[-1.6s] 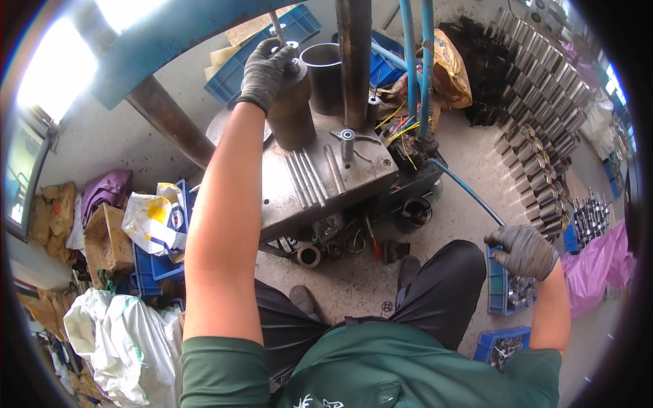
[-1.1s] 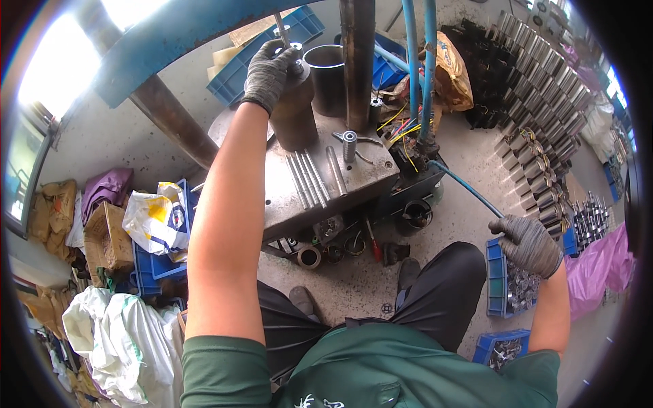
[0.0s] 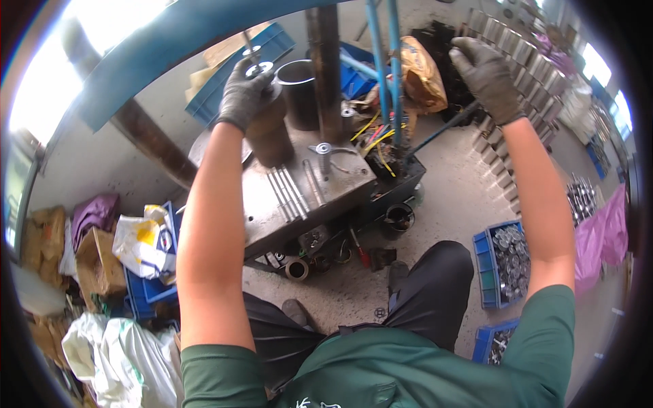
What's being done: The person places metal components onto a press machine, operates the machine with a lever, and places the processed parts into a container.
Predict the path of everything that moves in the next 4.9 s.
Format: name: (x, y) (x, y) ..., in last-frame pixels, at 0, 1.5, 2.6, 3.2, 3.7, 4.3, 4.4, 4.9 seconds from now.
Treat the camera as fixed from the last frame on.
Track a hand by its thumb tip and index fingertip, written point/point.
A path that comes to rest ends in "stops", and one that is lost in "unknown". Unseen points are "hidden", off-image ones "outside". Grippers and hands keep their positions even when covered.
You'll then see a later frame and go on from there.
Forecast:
blue press lever with ball knob: (447, 126) (467, 184) stops
flanged steel shaft assembly: (255, 63) (494, 304) hidden hidden hidden hidden hidden hidden
flanged steel shaft assembly: hidden hidden (229, 233) (224, 208) (284, 233) (280, 212) (282, 210) (275, 213)
small metal ring: (323, 148) (323, 148) (323, 148) (323, 148) (321, 152) (276, 94) (267, 88) (266, 84)
left hand: (272, 71)/(263, 60) (315, 251)/(319, 235) (182, 230)/(188, 227) (212, 196)/(218, 199) (268, 217)/(275, 213) (279, 202)/(266, 196) (284, 205)/(270, 203) (270, 202)/(275, 210)
right hand: (455, 51)/(456, 42) (493, 298)/(491, 299) (409, 210)/(406, 196) (338, 160)/(336, 140) (330, 157)/(330, 149) (284, 100)/(284, 91) (273, 88)/(277, 82) (294, 114)/(292, 98)

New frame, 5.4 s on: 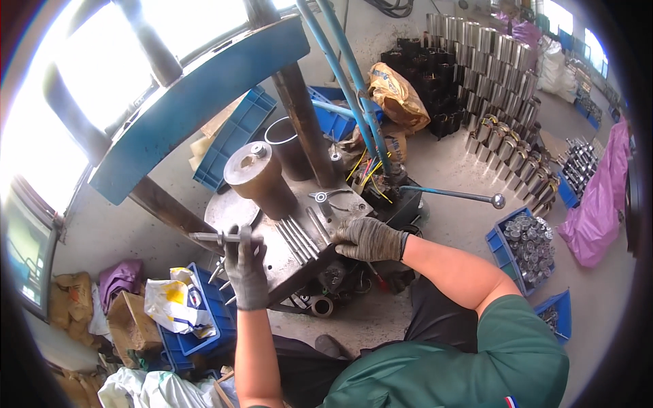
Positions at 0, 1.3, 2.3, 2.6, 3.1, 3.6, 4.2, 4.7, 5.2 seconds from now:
blue press lever with ball knob: (452, 194) (437, 190) (445, 207) (444, 202) (446, 204) (443, 198) (443, 166) (444, 203) (444, 203)
flanged steel shaft assembly: (229, 239) (242, 134) (246, 129) stops
left hand: (256, 242)/(241, 225) (258, 137)/(242, 124) (262, 133)/(247, 122) (262, 133)/(248, 122) (262, 135)/(249, 125) (258, 134)/(251, 127) (258, 134)/(252, 130) stops
right hand: (340, 248)/(335, 240) (452, 220)/(443, 198) (476, 253)/(471, 240) (476, 242)/(468, 227) (479, 246)/(468, 231) (477, 218)/(468, 204) (452, 127)/(445, 110) (478, 235)/(468, 224) (479, 234)/(468, 224)

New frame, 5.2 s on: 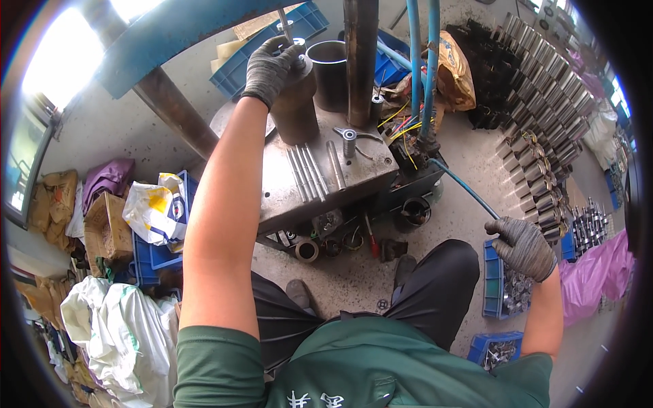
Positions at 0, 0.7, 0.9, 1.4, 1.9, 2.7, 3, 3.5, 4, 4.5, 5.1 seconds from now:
blue press lever with ball knob: (472, 194) (475, 195) (475, 195) (487, 143) (480, 136) (484, 182) stops
flanged steel shaft assembly: (290, 38) (289, 37) (289, 37) (290, 38) (298, 55) (409, 269) (502, 285) (484, 372) hidden hidden hidden
flanged steel shaft assembly: hidden hidden hidden hidden hidden hidden hidden hidden (236, 205) (242, 204) (279, 200)
left hand: (303, 48)/(296, 43) (304, 47)/(298, 43) (305, 47)/(297, 42) (306, 48)/(299, 41) (300, 67)/(297, 57) (370, 281)/(372, 248) (299, 204)/(301, 189) (210, 184)/(225, 169) (203, 202)/(209, 202) (216, 201)/(210, 195) (282, 202)/(277, 191)
right hand: (499, 243)/(492, 228) (498, 243)/(490, 229) (499, 245)/(491, 233) (514, 89)/(514, 73) (503, 78)/(504, 69) (382, 267)/(379, 251) (497, 275)/(498, 267) (481, 369)/(475, 378) (500, 266)/(502, 260) (362, 155)/(356, 138) (360, 141)/(359, 130)

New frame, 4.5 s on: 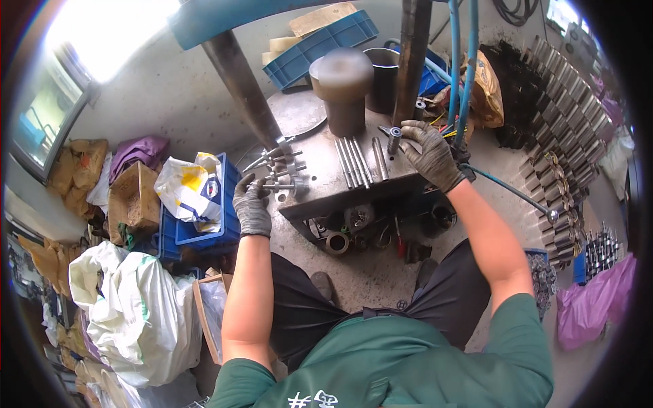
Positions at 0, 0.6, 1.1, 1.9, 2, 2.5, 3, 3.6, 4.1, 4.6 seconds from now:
flanged steel shaft assembly: (284, 187) (326, 184) (342, 166) (337, 168) (337, 167) (332, 168) (320, 133) (332, 39) (337, 37) (344, 39)
small metal ring: (395, 132) (399, 133) (404, 128) (360, 61) (361, 61) (357, 61) (357, 61) hidden hidden hidden
left hand: (260, 180)/(254, 174) (331, 183)/(328, 172) (344, 164)/(333, 162) (338, 160)/(334, 167) (339, 160)/(335, 168) (344, 187)/(333, 173) (331, 135)/(330, 123) (353, 53)/(347, 40) (354, 51)/(344, 38) (363, 50)/(350, 37)
right hand: (407, 150)/(403, 134) (402, 141)/(401, 130) (406, 131)/(405, 122) (360, 62)/(363, 57) (360, 63)/(363, 57) (385, 106)/(396, 106) (387, 224)/(389, 220) (388, 225)/(388, 222) (409, 230)/(400, 213) (520, 224)/(516, 209)

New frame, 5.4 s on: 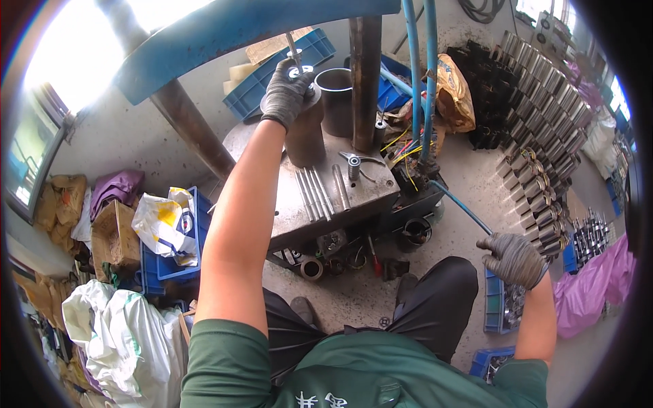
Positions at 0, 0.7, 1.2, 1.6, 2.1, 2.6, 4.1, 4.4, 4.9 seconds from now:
blue press lever with ball knob: (469, 212) (470, 217) (475, 202) (481, 165) (472, 217) (472, 213) (473, 202) (482, 163) (476, 152)
flanged steel shaft assembly: (298, 63) (298, 65) (298, 64) (299, 64) (299, 65) (300, 64) (302, 65) (302, 64) (307, 77)
left hand: (314, 71)/(300, 61) (315, 76)/(301, 63) (311, 71)/(303, 66) (311, 70)/(305, 67) (313, 70)/(307, 68) (313, 71)/(306, 69) (314, 73)/(306, 70) (314, 73)/(306, 69) (306, 86)/(305, 78)
right hand: (486, 259)/(483, 244) (487, 267)/(482, 254) (503, 214)/(503, 195) (507, 114)/(506, 98) (491, 264)/(483, 253) (492, 258)/(485, 247) (501, 223)/(496, 208) (508, 108)/(509, 95) (499, 89)/(501, 80)

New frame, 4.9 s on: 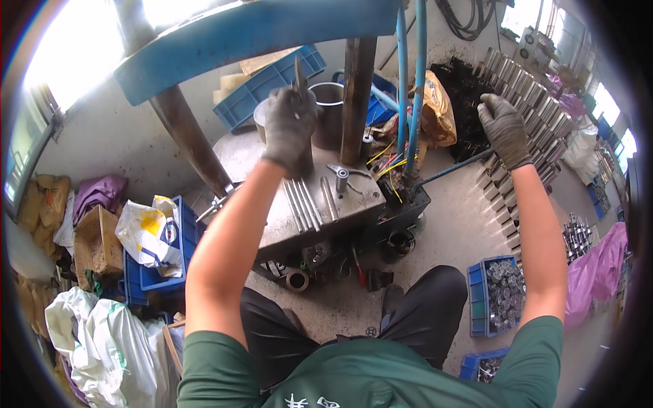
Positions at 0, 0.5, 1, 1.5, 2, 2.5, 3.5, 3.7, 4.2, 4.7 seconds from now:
blue press lever with ball knob: (459, 164) (470, 215) stops
flanged steel shaft assembly: (302, 90) (351, 253) (384, 278) (462, 335) hidden hidden hidden hidden hidden hidden
flanged steel shaft assembly: hidden hidden hidden hidden hidden (237, 216) (284, 227) (277, 212) (280, 204) (285, 214)
small metal ring: (342, 173) (342, 173) (342, 173) (342, 173) (342, 173) (342, 173) (347, 174) (356, 169) (305, 99) (304, 99)
left hand: (300, 99)/(299, 90) (364, 287)/(361, 256) (330, 260)/(329, 248) (310, 249)/(312, 248) (306, 246)/(308, 239) (209, 211)/(220, 208) (289, 216)/(290, 214) (287, 204)/(290, 207) (286, 207)/(285, 198) (290, 222)/(283, 212)
right hand: (483, 105)/(485, 97) (448, 254)/(455, 233) (381, 283)/(374, 269) (476, 327)/(472, 327) (508, 351)/(505, 349) (424, 243)/(422, 230) (353, 180)/(353, 172) (356, 169)/(357, 161) (312, 103)/(313, 95) (309, 103)/(313, 93)

